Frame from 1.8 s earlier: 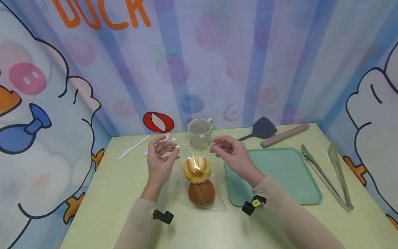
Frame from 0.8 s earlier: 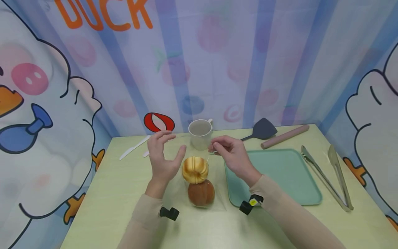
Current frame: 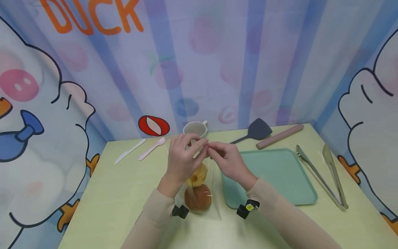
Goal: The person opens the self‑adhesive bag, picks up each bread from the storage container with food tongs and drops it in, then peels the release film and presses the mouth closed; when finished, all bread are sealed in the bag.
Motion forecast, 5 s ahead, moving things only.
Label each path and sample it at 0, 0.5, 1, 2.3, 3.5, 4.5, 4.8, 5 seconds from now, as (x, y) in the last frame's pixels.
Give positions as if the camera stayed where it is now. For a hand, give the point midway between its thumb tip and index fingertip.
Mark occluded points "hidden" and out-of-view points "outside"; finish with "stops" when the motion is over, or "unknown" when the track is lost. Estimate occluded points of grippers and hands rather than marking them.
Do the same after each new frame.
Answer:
thin clear release film strip: hidden hidden hidden (200, 145) (188, 146) (167, 144) (160, 144) (156, 144)
left hand: (206, 142) (204, 143) (202, 143) (193, 144) (182, 145) (157, 140) (149, 140) (143, 141)
right hand: (204, 145) (205, 147) (203, 146) (210, 144) (211, 142) (215, 140) stops

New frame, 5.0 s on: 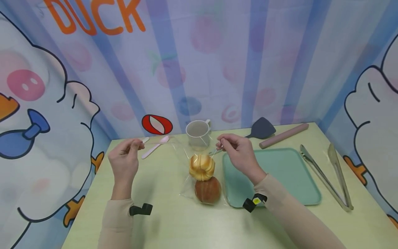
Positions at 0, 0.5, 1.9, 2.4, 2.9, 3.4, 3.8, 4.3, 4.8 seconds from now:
clear self-adhesive bag containing two bread rolls: (204, 176) (205, 175) (208, 175) (208, 175) (208, 175) (201, 171) (193, 170) (196, 170) (200, 170)
thin clear release film strip: (157, 143) (141, 144) (150, 169) (143, 177) (135, 186) stops
left hand: (145, 140) (129, 140) (142, 153) (157, 148) (183, 143) (173, 145) (169, 141) (172, 141) (179, 142)

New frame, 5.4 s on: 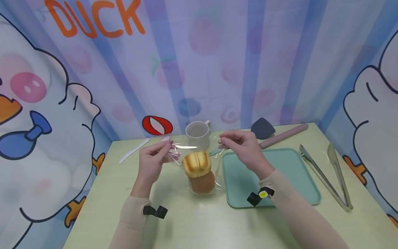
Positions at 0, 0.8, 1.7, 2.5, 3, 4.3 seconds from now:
clear self-adhesive bag containing two bread rolls: (199, 170) (199, 174) (201, 171) (196, 175) (199, 179) (196, 184)
left hand: (175, 141) (171, 145) (177, 149) (179, 143) (185, 145) (175, 148)
right hand: (219, 137) (221, 143) (221, 149) (210, 146) (196, 149) (211, 147)

